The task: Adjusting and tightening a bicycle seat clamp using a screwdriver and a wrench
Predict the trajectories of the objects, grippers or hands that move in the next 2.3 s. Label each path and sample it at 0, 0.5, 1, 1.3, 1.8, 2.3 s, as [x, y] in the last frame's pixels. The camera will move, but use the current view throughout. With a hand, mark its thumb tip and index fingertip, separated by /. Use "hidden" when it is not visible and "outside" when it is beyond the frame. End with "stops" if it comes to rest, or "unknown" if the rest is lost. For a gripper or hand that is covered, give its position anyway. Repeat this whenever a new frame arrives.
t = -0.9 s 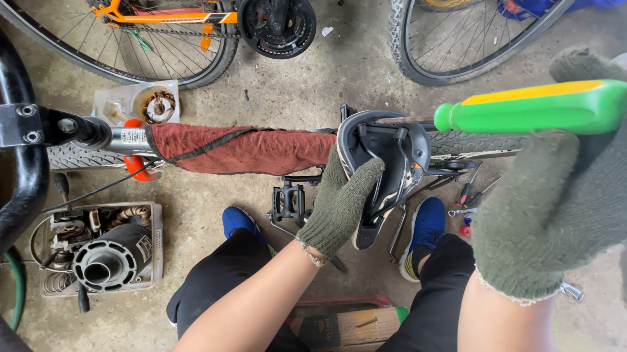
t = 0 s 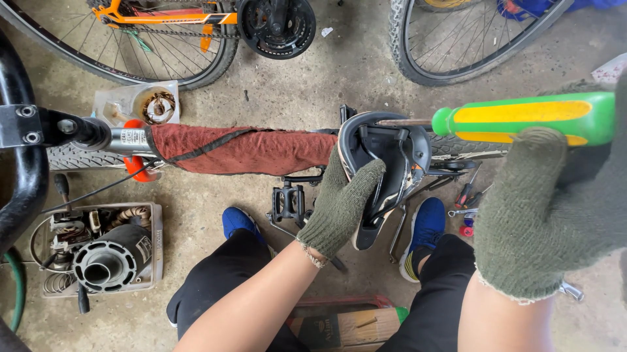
green and yellow screwdriver: [498, 120] [497, 114] [500, 110] [505, 107] [507, 105] [507, 98]
right hand: [545, 121]/[552, 118] [532, 118]/[610, 74] [550, 114]/[558, 114] [574, 114]/[594, 70] [580, 117]/[601, 67] [551, 110]/[563, 73]

